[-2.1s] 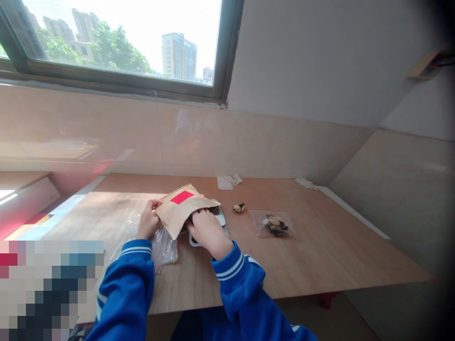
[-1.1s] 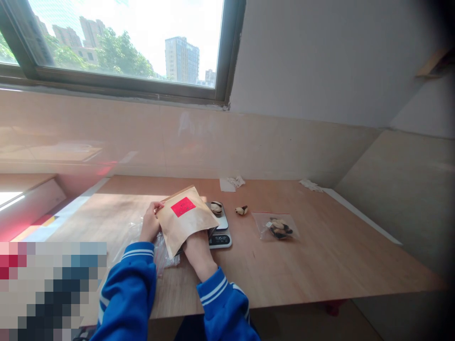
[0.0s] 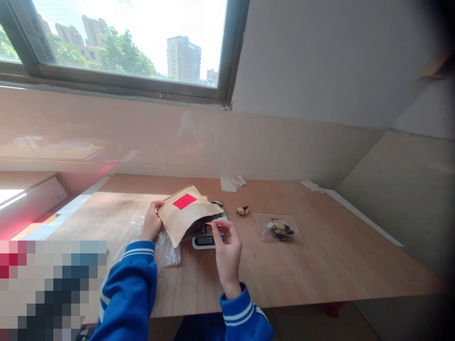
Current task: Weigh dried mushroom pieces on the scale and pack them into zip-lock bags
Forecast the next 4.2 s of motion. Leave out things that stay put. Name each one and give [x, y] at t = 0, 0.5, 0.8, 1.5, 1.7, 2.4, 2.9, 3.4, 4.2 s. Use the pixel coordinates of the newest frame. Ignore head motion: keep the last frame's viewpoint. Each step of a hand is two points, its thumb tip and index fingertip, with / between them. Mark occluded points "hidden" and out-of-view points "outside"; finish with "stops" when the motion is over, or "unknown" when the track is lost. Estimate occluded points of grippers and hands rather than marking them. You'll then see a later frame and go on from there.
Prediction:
kraft paper pouch with red label: [186, 211] [183, 199] [184, 204] [185, 210] [184, 208] [185, 208] [179, 190] stops
small round brown mushroom piece: [208, 226] [215, 218] stops
long tan dried mushroom piece: hidden hidden hidden hidden hidden [213, 222] [207, 217] [204, 219] [199, 221]
right hand: [217, 225]/[216, 223] [219, 216]/[217, 211] [220, 219]/[212, 213] [186, 216]/[182, 206] [195, 221]/[186, 215] [223, 224]/[220, 225] [210, 221]/[206, 223] [208, 227]/[200, 224] [211, 203]/[202, 197]

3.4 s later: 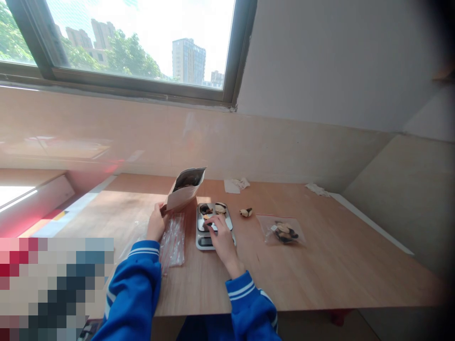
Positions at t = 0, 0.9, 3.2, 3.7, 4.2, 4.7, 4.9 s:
kraft paper pouch with red label: [185, 191] [185, 193] [189, 207] [190, 199] [177, 184] stops
dark dried mushroom cap: hidden hidden hidden [233, 215] [236, 228] [232, 233] [230, 233]
right hand: [212, 228]/[205, 225] [215, 204]/[206, 198] unknown

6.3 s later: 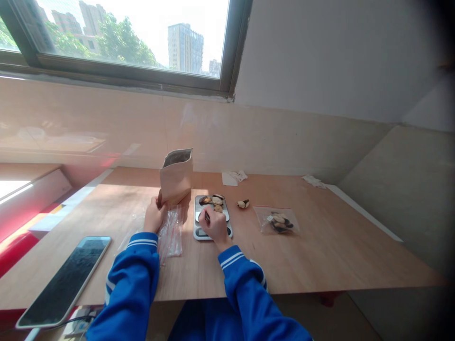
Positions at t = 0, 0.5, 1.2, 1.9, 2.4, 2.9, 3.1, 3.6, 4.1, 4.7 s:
kraft paper pouch with red label: [176, 178] [177, 178] [178, 178] [177, 179] [176, 178] [178, 178] [178, 179] [179, 180] [189, 193] [187, 192]
long tan dried mushroom piece: [202, 217] [214, 219] [246, 225] stops
dark dried mushroom cap: [208, 218] [250, 206] [205, 214] stops
right hand: [205, 212]/[203, 218] [248, 204]/[245, 205] [226, 221]/[224, 213] [249, 233]/[244, 226] [250, 233]/[243, 227] [247, 232]/[242, 227] [247, 232]/[244, 224] [247, 232]/[242, 228] [229, 209]/[221, 204] [225, 193]/[216, 191]

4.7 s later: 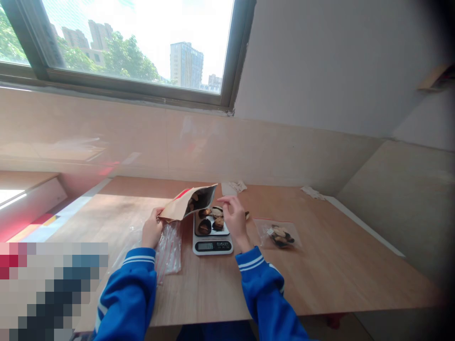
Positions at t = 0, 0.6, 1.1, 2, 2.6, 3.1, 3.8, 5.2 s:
kraft paper pouch with red label: [187, 203] [189, 213] [187, 211] [183, 195] [183, 193] [184, 194] [178, 189] [175, 181]
cream and black dried mushroom piece: [244, 216] [244, 216] [244, 216] [244, 216] [243, 214] [206, 203] [202, 214] [202, 214]
reddish-brown dried mushroom piece: [205, 213] hidden hidden [203, 211] [246, 238] stops
left hand: [166, 217]/[165, 209] [165, 218]/[166, 210] [164, 219]/[166, 210] [166, 215]/[164, 209] [165, 215]/[164, 209] [166, 216]/[164, 209] [168, 211]/[158, 201] [170, 200]/[158, 190]
right hand: [226, 205]/[217, 203] [183, 221]/[179, 210] [193, 221]/[188, 216] [206, 208]/[202, 208] [243, 215]/[239, 210] [208, 207]/[208, 201] [249, 225]/[243, 222] [241, 245]/[238, 231]

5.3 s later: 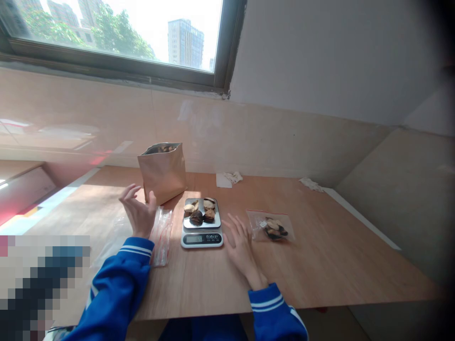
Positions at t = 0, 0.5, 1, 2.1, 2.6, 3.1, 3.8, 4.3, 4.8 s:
small round brown mushroom piece: [209, 216] [224, 217] [230, 211] stops
long tan dried mushroom piece: [238, 241] [239, 236] [240, 232] [210, 216] [210, 216] [209, 216] [232, 225] stops
reddish-brown dried mushroom piece: [234, 233] [234, 233] [234, 233] [234, 233] [234, 233] [234, 233] [234, 233] [230, 231] [209, 213]
left hand: [155, 197]/[142, 189] [148, 205]/[140, 199] [149, 206]/[142, 201] [149, 206]/[144, 203] [148, 206]/[143, 203] stops
right hand: [226, 234]/[221, 220] [227, 217]/[222, 214] [237, 246]/[235, 241] [245, 234]/[240, 226] [247, 236]/[242, 229] [220, 224]/[208, 213] [233, 228]/[230, 226] [228, 232]/[226, 227] [216, 217]/[213, 210]

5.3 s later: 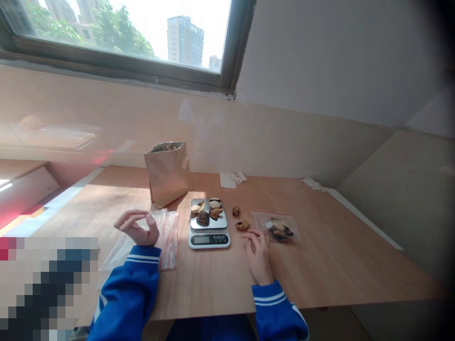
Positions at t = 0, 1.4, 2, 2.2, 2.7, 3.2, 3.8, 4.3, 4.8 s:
pale dried mushroom slice with dark rim: [215, 204] [215, 204] [215, 204] [215, 202] [246, 198] [241, 197] stops
long tan dried mushroom piece: [243, 225] [243, 225] [243, 225] [243, 225] [243, 225] [242, 226] [210, 203] stops
empty clear zip-lock bag: [158, 239] [139, 234] [136, 242] [137, 248] stops
left hand: [149, 213]/[141, 216] [151, 234]/[142, 218] [152, 236]/[151, 233] [158, 242]/[156, 237] stops
right hand: [252, 241]/[243, 238] [251, 243]/[242, 242] [242, 217]/[235, 212] [220, 201]/[218, 196] [243, 199]/[244, 195] [245, 229]/[240, 222] [218, 199]/[215, 197] [239, 218]/[234, 208] [238, 217]/[235, 208]

